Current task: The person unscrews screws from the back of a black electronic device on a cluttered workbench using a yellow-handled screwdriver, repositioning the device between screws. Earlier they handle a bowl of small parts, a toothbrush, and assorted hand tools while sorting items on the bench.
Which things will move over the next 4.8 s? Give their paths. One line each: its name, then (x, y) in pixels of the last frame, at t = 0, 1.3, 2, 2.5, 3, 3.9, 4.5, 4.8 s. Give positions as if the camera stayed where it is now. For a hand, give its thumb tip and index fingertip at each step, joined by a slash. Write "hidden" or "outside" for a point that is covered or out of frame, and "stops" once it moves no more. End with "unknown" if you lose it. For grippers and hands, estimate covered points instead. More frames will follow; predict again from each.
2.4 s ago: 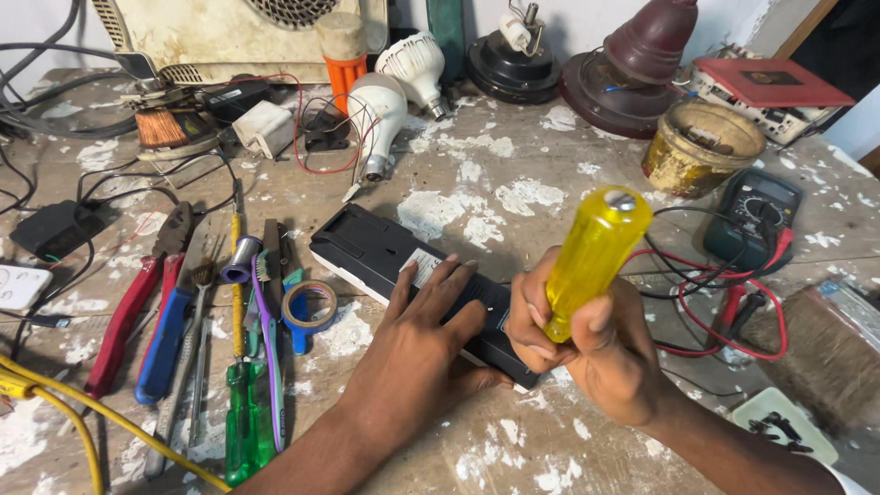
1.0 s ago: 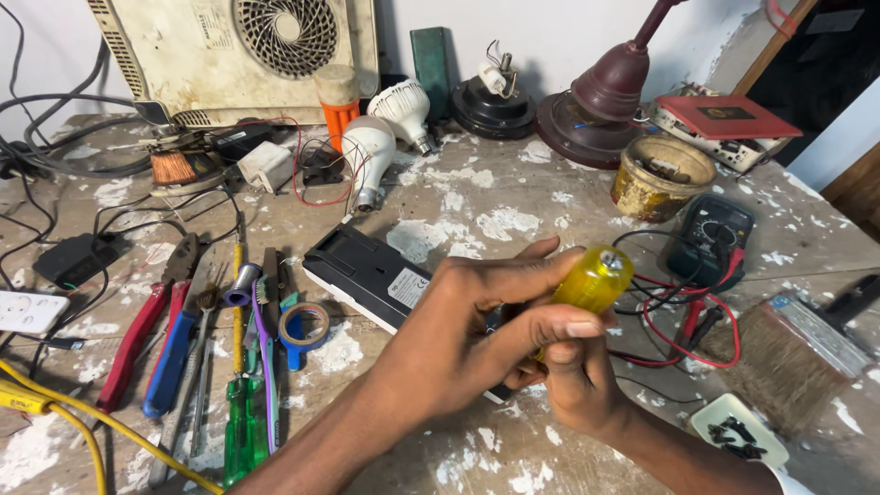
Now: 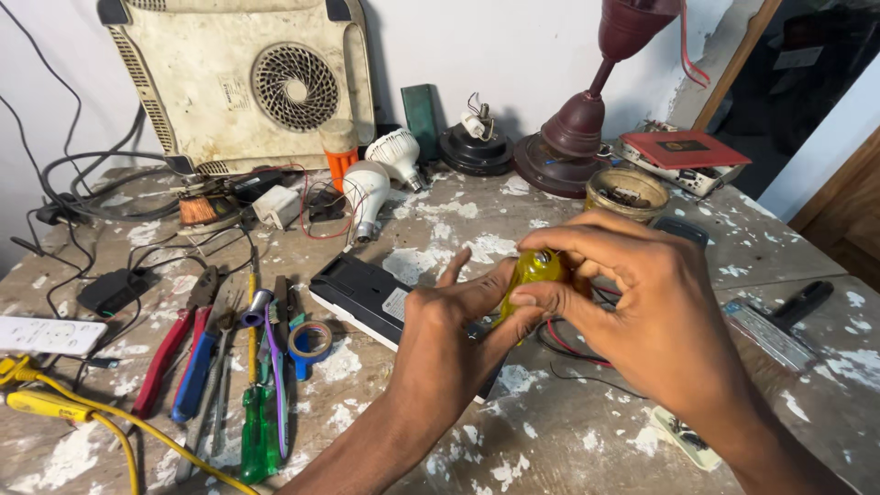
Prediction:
yellow-handled screwdriver: (529, 286) (505, 297) (507, 298) (503, 299) (500, 295) (507, 291) stops
left hand: (536, 316)/(536, 276) (504, 315)/(513, 285) (494, 309)/(503, 277) (503, 312)/(494, 285) (496, 320)/(498, 292) (507, 331)/(498, 301) (503, 332)/(508, 299) (499, 334)/(511, 299)
right hand: (527, 301)/(524, 239) (515, 292)/(487, 238) (516, 286)/(490, 222) (492, 295)/(488, 228) (505, 298)/(483, 226) (507, 302)/(495, 226) (505, 295)/(491, 223) (518, 281)/(493, 224)

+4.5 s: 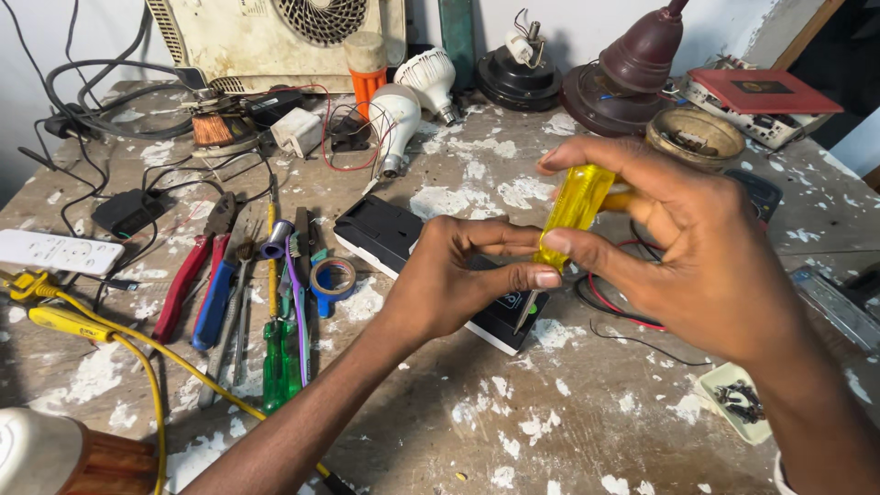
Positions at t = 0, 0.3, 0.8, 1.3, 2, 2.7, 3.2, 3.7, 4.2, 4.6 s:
left hand: (548, 282)/(554, 247) (544, 285)/(558, 248) (543, 294)/(548, 258) (542, 285)/(552, 252) (552, 296)/(558, 253) (539, 289)/(556, 240) (546, 303)/(557, 260) (538, 305)/(538, 292) (525, 302)/(540, 290) (524, 301)/(530, 298)
right hand: (564, 242)/(557, 153) (578, 226)/(557, 156) (561, 236)/(553, 157) (563, 241)/(554, 161) (589, 242)/(573, 142) (574, 234)/(574, 143) (569, 258)/(568, 157) (555, 256)/(570, 153) (549, 251)/(569, 150) (541, 260)/(573, 159)

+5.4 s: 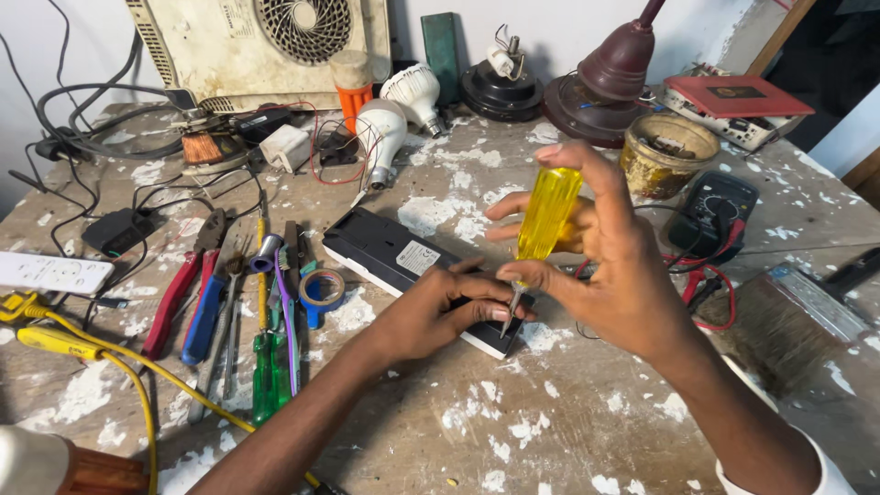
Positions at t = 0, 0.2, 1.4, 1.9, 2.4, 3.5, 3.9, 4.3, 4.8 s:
yellow-handled screwdriver: (536, 242) (540, 228) (549, 209) (542, 216) (545, 215) (551, 202) (553, 207) (550, 211) (547, 212)
black and white rectangular electronic device: (424, 278) (420, 274) (422, 263) (421, 261) (420, 260) (422, 270) stops
left hand: (504, 318)/(523, 311) (513, 307)/(525, 308) (519, 302)/(527, 292) (519, 303)/(529, 297) (518, 306)/(524, 288) (463, 261)/(451, 240) stops
right hand: (513, 265)/(543, 158) (524, 248)/(549, 146) (535, 215)/(559, 124) (525, 228)/(545, 130) (538, 216)/(555, 125) (554, 207)/(566, 114) (546, 209)/(567, 120) (541, 230)/(563, 133) (539, 238)/(564, 130)

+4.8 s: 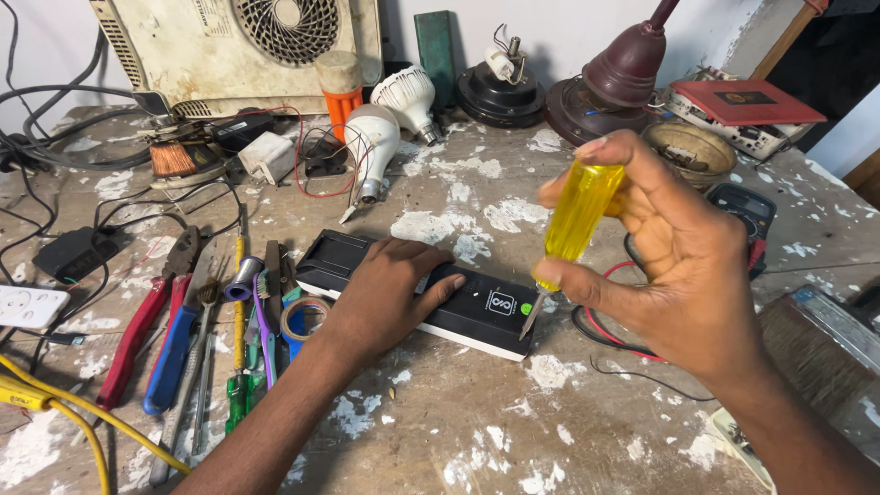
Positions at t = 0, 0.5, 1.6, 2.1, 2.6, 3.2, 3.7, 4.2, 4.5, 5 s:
yellow-handled screwdriver: (565, 241) (571, 242) (580, 242) (587, 244) (581, 235) (571, 238) (576, 233) (671, 203) (647, 224) (633, 235)
black and white rectangular electronic device: (418, 294) (418, 295) (419, 295) (419, 295) (417, 295) (418, 295) (417, 294) (419, 293) (438, 288) (432, 294)
left hand: (459, 283)/(446, 260) (459, 284)/(446, 258) (460, 283)/(447, 258) (460, 284)/(447, 258) (458, 282)/(447, 258) (458, 282)/(447, 258) (472, 313)/(443, 255) (457, 355)/(448, 254) (463, 352)/(463, 256) (482, 349)/(456, 256)
right hand: (554, 269)/(586, 148) (560, 260)/(596, 153) (578, 226)/(604, 150) (575, 230)/(604, 144) (576, 232)/(597, 133) (569, 238)/(581, 143) (585, 219)/(591, 128) (709, 165)/(731, 108) (679, 180)/(693, 137) (671, 196)/(681, 159)

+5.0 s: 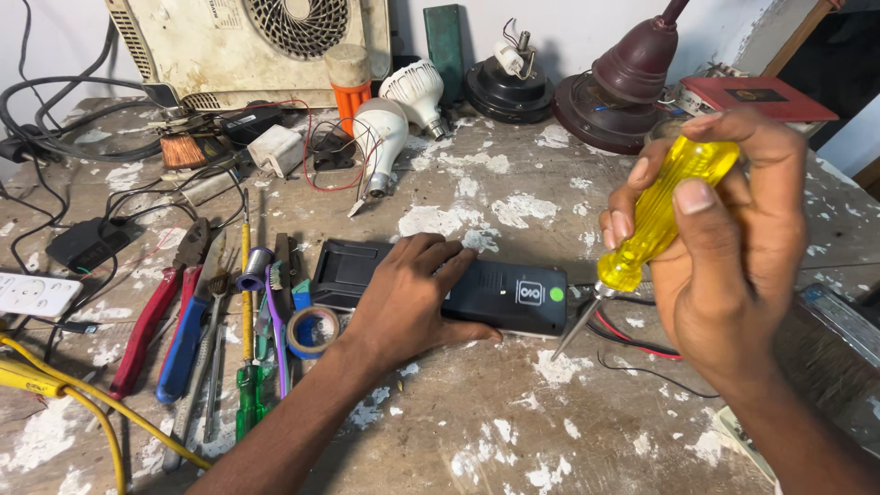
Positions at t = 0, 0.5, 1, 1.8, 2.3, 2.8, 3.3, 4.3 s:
yellow-handled screwdriver: (646, 231) (615, 230) (604, 233) (541, 291) (575, 301) (546, 298) (543, 296) (612, 247)
black and white rectangular electronic device: (440, 289) (437, 288) (474, 266) (496, 303) (511, 284) (483, 265) (481, 267) (481, 272)
left hand: (489, 344)/(464, 251) (376, 329)/(400, 232) (453, 314)/(438, 217) (425, 370)/(474, 322) (431, 376)/(451, 345) (470, 382)/(463, 350) (465, 421)/(461, 368) (446, 392)/(444, 363)
right hand: (687, 192)/(697, 154) (638, 198)/(673, 146) (636, 191)/(664, 147) (530, 229)/(524, 206) (520, 289)/(535, 219) (488, 280)/(493, 231) (485, 274)/(494, 229) (598, 226)/(671, 179)

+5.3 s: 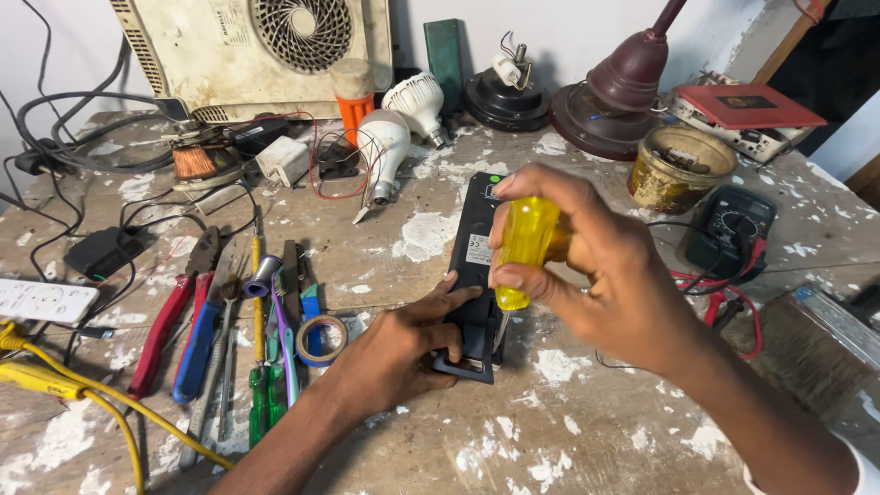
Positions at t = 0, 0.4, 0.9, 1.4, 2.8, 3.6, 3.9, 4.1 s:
yellow-handled screwdriver: (517, 268) (525, 264) (535, 272) (526, 286) (535, 266) (536, 257) stops
left hand: (444, 389)/(446, 362) (445, 390)/(445, 360) (475, 383)/(480, 335) (495, 337)/(516, 338) (507, 335)/(507, 320) (501, 339)/(518, 332) (505, 335)/(514, 330) (508, 335)/(513, 328)
right hand: (493, 278)/(500, 184) (504, 271)/(523, 184) (505, 297)/(532, 208) (515, 289)/(527, 221) (520, 265)/(539, 177) (527, 274)/(547, 173) (538, 250)/(560, 159) (535, 246)/(558, 148)

